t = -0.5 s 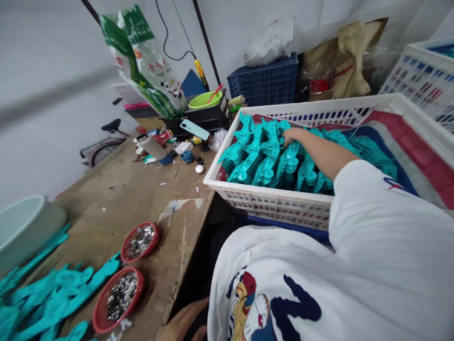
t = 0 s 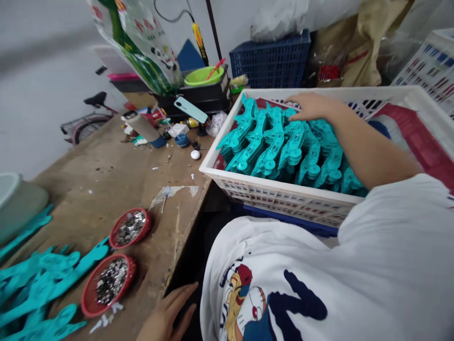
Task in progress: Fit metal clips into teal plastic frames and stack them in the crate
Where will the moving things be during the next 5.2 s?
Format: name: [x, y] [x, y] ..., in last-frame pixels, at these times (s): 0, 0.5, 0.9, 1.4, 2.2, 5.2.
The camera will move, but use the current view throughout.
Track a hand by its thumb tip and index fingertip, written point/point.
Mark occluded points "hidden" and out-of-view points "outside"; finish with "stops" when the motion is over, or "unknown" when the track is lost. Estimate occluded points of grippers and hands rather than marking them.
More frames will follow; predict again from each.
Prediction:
left hand: [190, 299]/[197, 287] [217, 271]/[230, 268] [263, 169]/[264, 165] [267, 173]/[268, 172] [271, 182]/[266, 172] unknown
right hand: [288, 117]/[285, 101] [301, 217]/[322, 214] [302, 206]/[318, 207] [288, 210]/[297, 215] [289, 204]/[292, 213] [173, 266]/[187, 258]

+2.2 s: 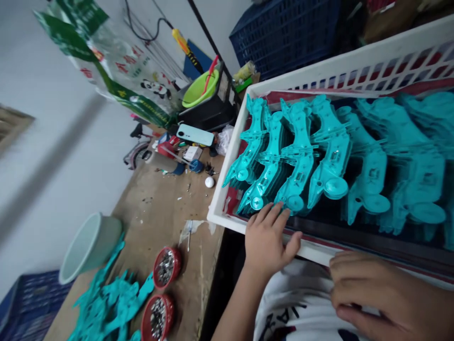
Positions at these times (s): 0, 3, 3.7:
right hand: [330, 304]/[338, 324] [207, 300]/[219, 292] outside

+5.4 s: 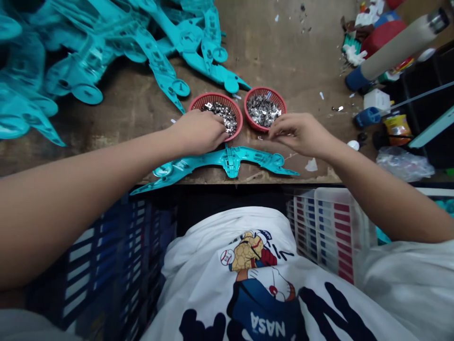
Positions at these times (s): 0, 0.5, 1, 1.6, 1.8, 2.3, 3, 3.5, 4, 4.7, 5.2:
small screwdriver: [304, 134] [304, 134] [304, 134] [304, 134] [304, 134] [304, 134] [295, 133] [273, 148] [269, 143] stops
left hand: [225, 135]/[217, 140] [230, 128]/[219, 128] [245, 137]/[236, 129] [243, 173]/[252, 160] [237, 178]/[252, 167] [237, 177]/[251, 166] [235, 173]/[246, 159] [229, 172]/[251, 147] [230, 170]/[249, 150] stops
right hand: [266, 139]/[268, 140] [257, 159]/[260, 161] [254, 148]/[250, 140] [251, 151]/[252, 151] [250, 157]/[249, 162] [253, 156]/[247, 160] [302, 133]/[302, 127] [263, 159]/[265, 157] [261, 160]/[266, 160] [252, 151]/[251, 149] [255, 151]/[252, 149]

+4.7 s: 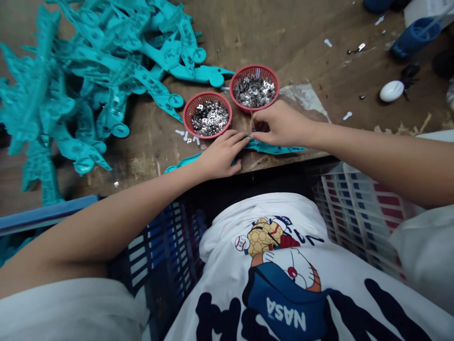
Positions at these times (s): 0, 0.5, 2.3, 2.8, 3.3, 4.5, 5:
teal plastic frame: [236, 147] [236, 146] [285, 25] [299, 50] [304, 51] stops
teal plastic frame: hidden hidden hidden [90, 66] [240, 140] [227, 158] [232, 157]
small screwdriver: [253, 121] [255, 119] [265, 115] stops
left hand: [237, 161]/[251, 140] [239, 160]/[251, 140] [148, 94]/[155, 67] [123, 50]/[124, 22] [238, 163]/[284, 145] [229, 171]/[243, 162] [229, 135]/[224, 131]
right hand: [250, 136]/[251, 135] [253, 135]/[251, 134] [288, 76]/[305, 37] [273, 64]/[276, 61] unknown

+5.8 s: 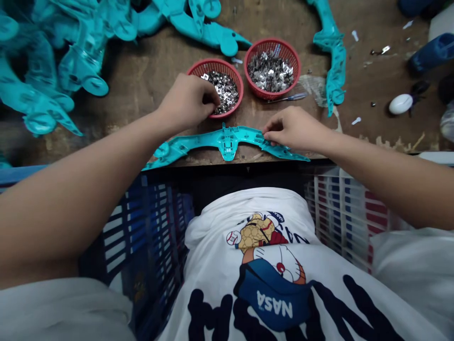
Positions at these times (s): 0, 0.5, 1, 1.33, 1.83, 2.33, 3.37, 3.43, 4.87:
teal plastic frame: [227, 141] [227, 142] [233, 143] [232, 141] [234, 141] [234, 137] [237, 138] [237, 138] [236, 130]
small screwdriver: [289, 99] [289, 99] [289, 99] [289, 99] [289, 99] [285, 104] [271, 126] [269, 126] hidden
left hand: [225, 106]/[217, 104] [232, 95]/[227, 65] [251, 130]/[249, 85] [246, 155]/[256, 144] [244, 150]/[255, 147] [239, 149]/[255, 130] [235, 149]/[255, 130] [235, 148]/[254, 130] [234, 149]/[258, 122]
right hand: [260, 139]/[259, 139] [254, 137]/[254, 136] [245, 126]/[237, 130] [263, 123]/[256, 127] [253, 134]/[246, 134] [284, 113]/[287, 115] [270, 135]/[263, 135] [271, 136]/[265, 135] [263, 142]/[244, 113]

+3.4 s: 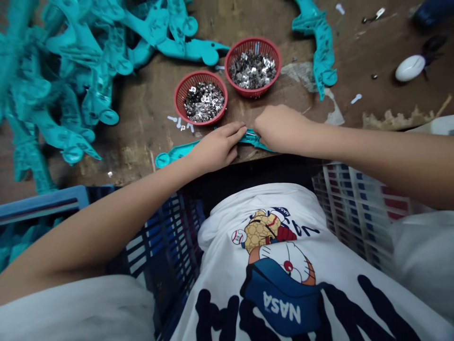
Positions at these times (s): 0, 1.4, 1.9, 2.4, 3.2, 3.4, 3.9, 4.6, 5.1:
teal plastic frame: [231, 140] [224, 132] [324, 6] outside outside stops
teal plastic frame: hidden hidden outside outside outside outside [232, 143] [233, 137] [233, 137]
small screwdriver: [255, 123] hidden [265, 106] stops
left hand: [232, 150]/[249, 129] [228, 151]/[245, 121] [235, 148]/[241, 142] [242, 158]/[241, 157] [229, 132]/[228, 137] [204, 94]/[233, 71] [229, 160]/[249, 146] [222, 127]/[218, 113] [220, 120]/[214, 117]
right hand: [264, 132]/[259, 132] [254, 139]/[232, 115] [314, 55]/[335, 32] [308, 42]/[329, 15] outside unknown

